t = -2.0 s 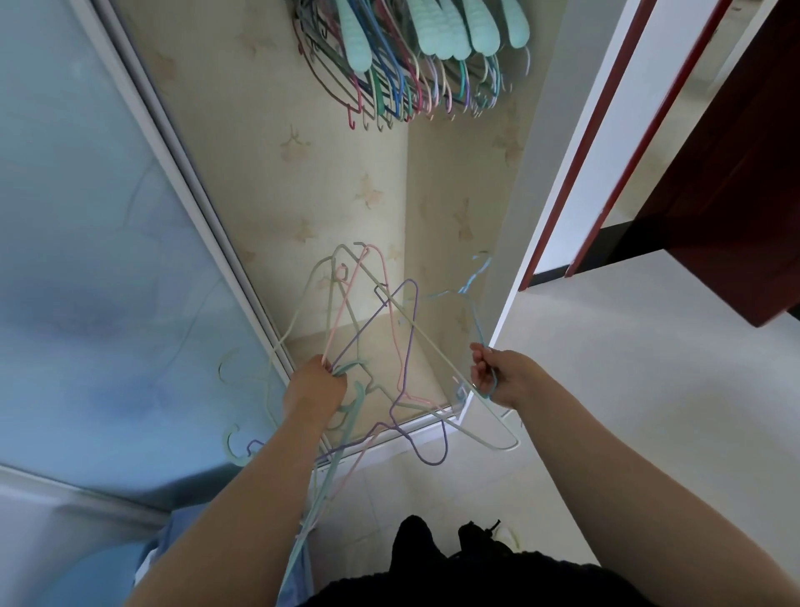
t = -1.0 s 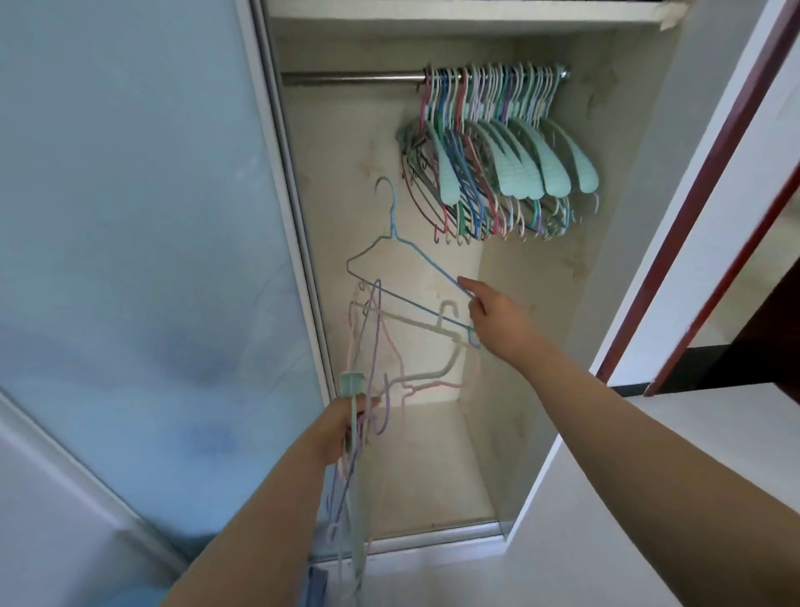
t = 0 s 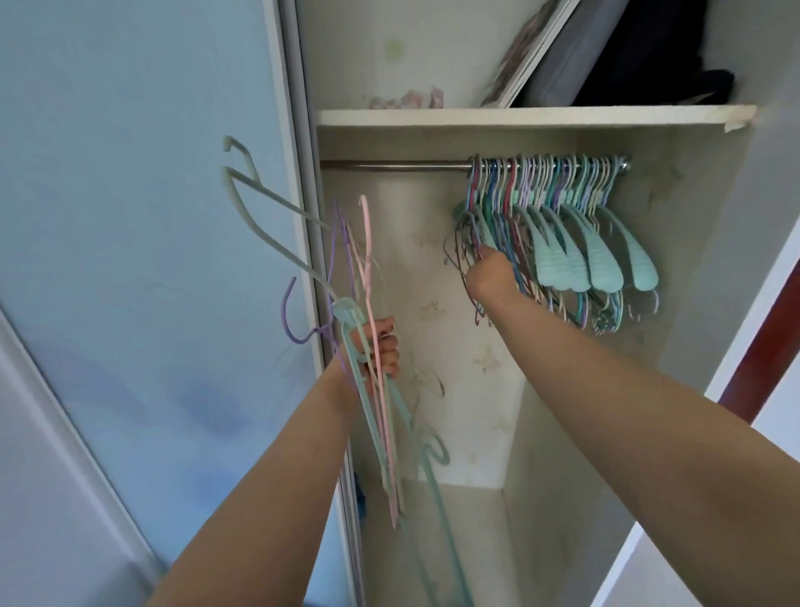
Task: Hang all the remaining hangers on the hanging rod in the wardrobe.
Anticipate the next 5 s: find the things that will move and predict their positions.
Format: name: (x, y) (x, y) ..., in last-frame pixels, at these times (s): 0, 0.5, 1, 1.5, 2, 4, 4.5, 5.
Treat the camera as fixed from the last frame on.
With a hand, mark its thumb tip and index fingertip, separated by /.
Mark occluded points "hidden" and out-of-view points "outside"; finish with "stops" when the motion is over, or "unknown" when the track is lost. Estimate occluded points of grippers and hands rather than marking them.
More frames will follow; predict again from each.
blue wire hanger: (472, 244) (461, 260) (461, 260) (461, 260) (461, 260) hidden hidden hidden
cream wire hanger: (390, 400) (410, 381) (415, 428) (423, 424) (467, 392) (454, 287) (446, 235) (462, 251)
pale green wire hanger: (294, 244) (278, 259) (315, 275) (276, 289) (300, 331) (376, 258) (382, 206) (380, 207)
wide teal plastic hanger: (406, 457) (426, 494) (437, 516) (436, 531) (471, 514) (386, 463) (385, 426) (412, 438)
pink wire hanger: (375, 357) (375, 357) (397, 392) (373, 401) (411, 402) (389, 385) (384, 344) (393, 348)
purple wire hanger: (340, 319) (353, 342) (364, 350) (354, 374) (367, 395) (370, 363) (362, 331) (370, 336)
left hand: (407, 323)/(372, 337) (403, 321)/(397, 334) (402, 351)/(392, 366) (399, 360)/(407, 372) (407, 370)/(428, 365) (396, 342)/(383, 359) (382, 309)/(378, 318) (386, 315)/(388, 321)
right hand: (480, 272)/(482, 251) (406, 385)/(431, 398) (381, 423)/(392, 416) (427, 463)/(448, 426) (493, 405)/(497, 381) (455, 293)/(460, 272) (432, 228)/(438, 214) (456, 248)/(466, 237)

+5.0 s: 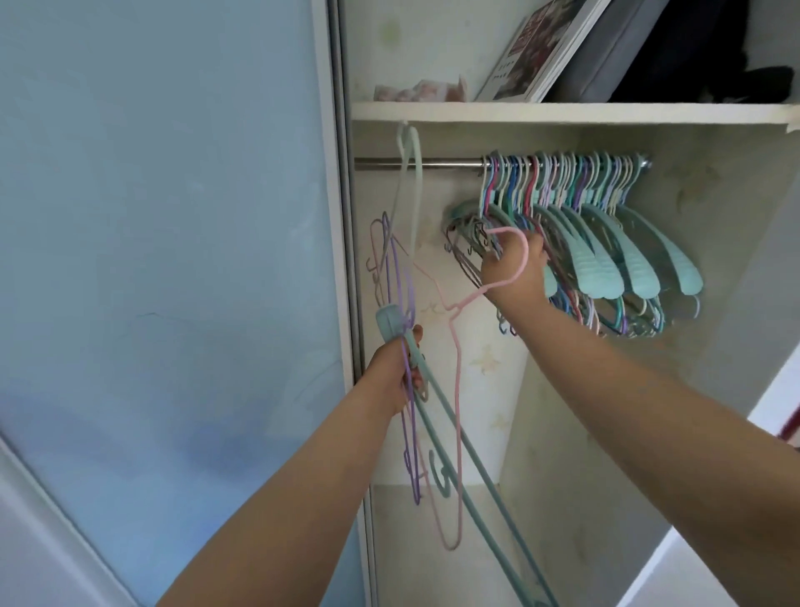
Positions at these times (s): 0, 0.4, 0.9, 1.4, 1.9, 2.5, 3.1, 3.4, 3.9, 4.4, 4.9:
pale green wire hanger: (406, 213) (407, 272) (437, 322) (451, 336) (485, 413) (506, 435) (546, 434) (566, 440) (590, 458) (599, 478) (602, 495)
wide teal plastic hanger: (460, 469) (479, 485) (476, 514) (472, 553) (408, 597) outside (384, 590) (375, 593) (380, 595) (422, 563) (397, 533)
pink wire hanger: (428, 369) (440, 381) (447, 416) (459, 439) (454, 500) (461, 514) (443, 493) (434, 496) (433, 508) (448, 502) (451, 493)
purple wire hanger: (400, 357) (415, 372) (445, 408) (458, 423) (457, 483) (460, 498) (445, 486) (433, 488) (435, 499) (445, 496) (446, 510)
left hand: (415, 332)/(421, 340) (415, 368)/(415, 372) (443, 409)/(443, 411) (446, 394)/(445, 406) (462, 454)/(456, 459) (457, 461)/(454, 483) (448, 466)/(431, 490) (436, 466)/(418, 494) (432, 471)/(426, 481) (430, 458)/(451, 440) (436, 462)/(431, 476)
right hand: (489, 256)/(496, 242) (457, 401)/(457, 402) (463, 431)/(480, 416) (494, 446)/(507, 421) (555, 476)/(561, 376) (567, 466)/(554, 406) (645, 456)/(596, 395) (665, 462)/(623, 398) (714, 477)/(652, 416) (710, 507)/(663, 448) (714, 559)/(685, 486)

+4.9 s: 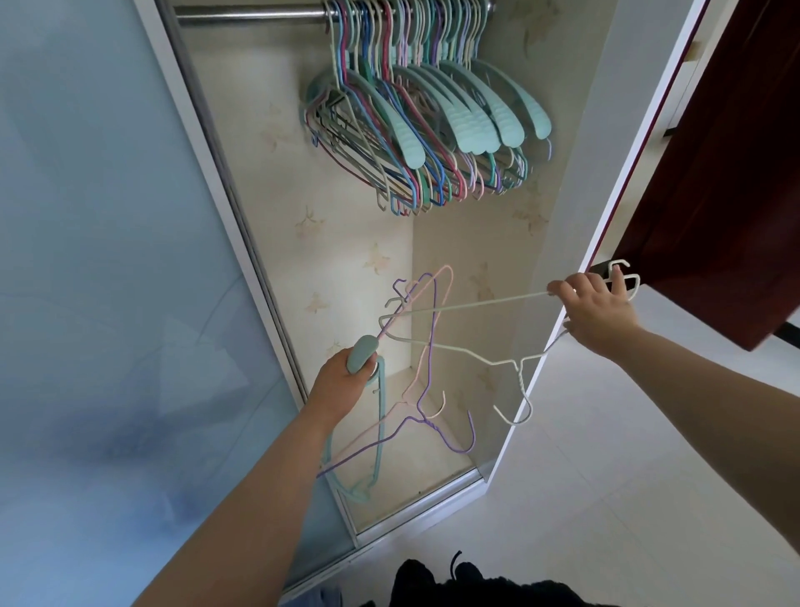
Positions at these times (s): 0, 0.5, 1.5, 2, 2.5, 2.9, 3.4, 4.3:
pale green wire hanger: (506, 328) (471, 324) (478, 348) (487, 348) (532, 345) (494, 347) (425, 318) (347, 141)
wide teal plastic hanger: (356, 426) (360, 422) (353, 391) (363, 478) (395, 481) (365, 476) (356, 444) (338, 376)
pink wire hanger: (394, 373) (389, 365) (376, 371) (375, 396) (370, 424) (364, 407) (346, 383) (329, 319)
purple wire hanger: (394, 388) (389, 378) (373, 390) (375, 408) (368, 424) (368, 409) (357, 388) (341, 317)
left hand: (372, 352)/(371, 366) (355, 359)/(358, 353) (343, 380)/(341, 371) (347, 391)/(349, 384) (343, 387)/(344, 391) (343, 365)/(346, 376) (336, 350)/(328, 355) (324, 259)/(323, 277)
right hand: (584, 340)/(561, 298) (513, 353)/(519, 288) (527, 347)/(514, 301) (538, 354)/(529, 312) (545, 370)/(573, 329) (540, 392)/(551, 361) (438, 349)/(457, 365) (355, 130)/(357, 146)

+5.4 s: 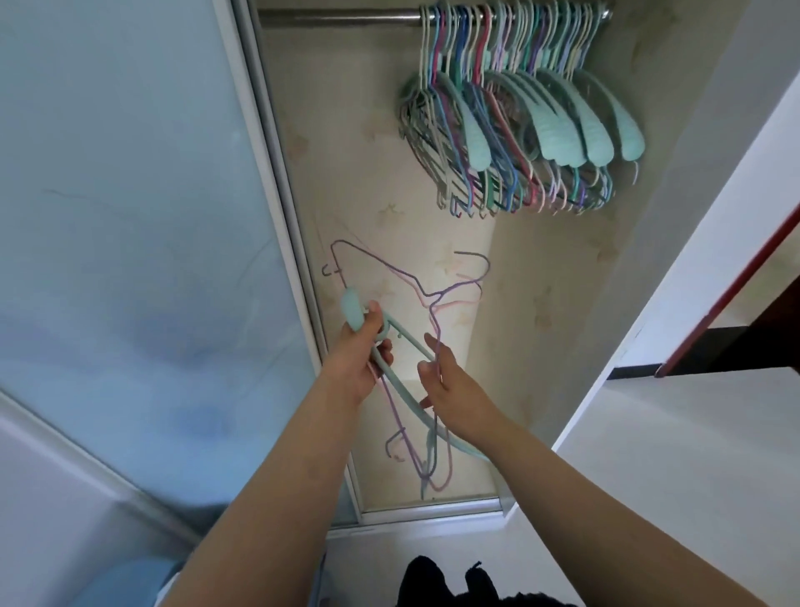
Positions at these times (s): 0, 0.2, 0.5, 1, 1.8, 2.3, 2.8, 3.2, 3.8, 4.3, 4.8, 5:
wide teal plastic hanger: (412, 388) (425, 413) (432, 426) (427, 436) (439, 388) (444, 437) (491, 427) (439, 324) (408, 282) (395, 119) (398, 103) (419, 109)
pink wire hanger: (400, 350) (392, 374) (401, 362) (399, 352) (400, 322) (362, 293) (348, 316) (343, 341) (355, 318) (341, 279) (349, 239) (348, 245)
purple wire hanger: (398, 344) (376, 349) (401, 362) (399, 352) (398, 322) (387, 295) (358, 322) (347, 335) (359, 310) (347, 267) (353, 231) (355, 232)
left hand: (378, 301)/(381, 317) (367, 314)/(364, 326) (380, 307)/(382, 321) (362, 307)/(377, 324) (362, 294)/(378, 296) (351, 278)/(358, 265) (342, 283)/(341, 265) (357, 266)/(362, 274) (352, 229)/(379, 267) (335, 227)/(336, 209) (340, 191)/(345, 167) (339, 195)/(349, 171)
right hand: (421, 357)/(420, 332) (464, 375)/(455, 344) (418, 403)/(435, 363) (394, 461)/(424, 350) (470, 454)/(506, 387) (489, 492)/(502, 441) (489, 430)/(497, 439) (454, 325)/(446, 316) (426, 316)/(419, 286) (414, 111)/(409, 105) (411, 90)/(412, 87) (430, 104)/(435, 95)

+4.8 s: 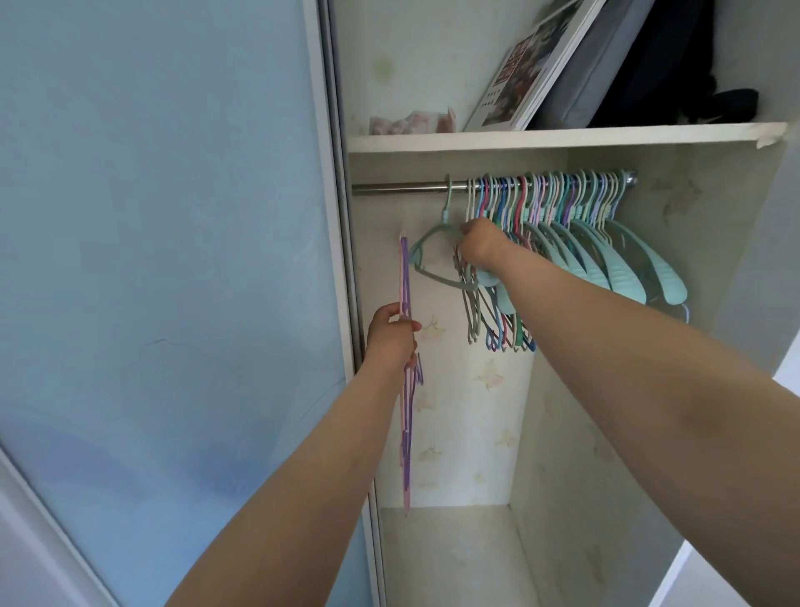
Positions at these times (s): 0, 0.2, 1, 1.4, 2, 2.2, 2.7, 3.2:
wide teal plastic hanger: (456, 260) (474, 264) (480, 260) stops
pink wire hanger: (405, 373) (405, 380) (455, 464) (456, 473) (436, 284) (439, 267) (470, 284) (473, 284)
purple wire hanger: (410, 365) (412, 367) (438, 444) (412, 493) (391, 409) (391, 376) (431, 270) (448, 262)
left hand: (399, 330)/(405, 307) (399, 333)/(408, 312) (464, 437)/(463, 462) (434, 474)/(443, 472) (396, 415)/(401, 399) (398, 391)/(385, 364) (445, 277)/(427, 249) (446, 253)/(458, 249)
right hand: (464, 244)/(463, 240) (480, 254)/(483, 245) (471, 475)/(466, 492) (493, 475)/(482, 489) (468, 292)/(464, 267) (475, 280)/(464, 258) (502, 304)/(499, 278) (508, 301)/(496, 290)

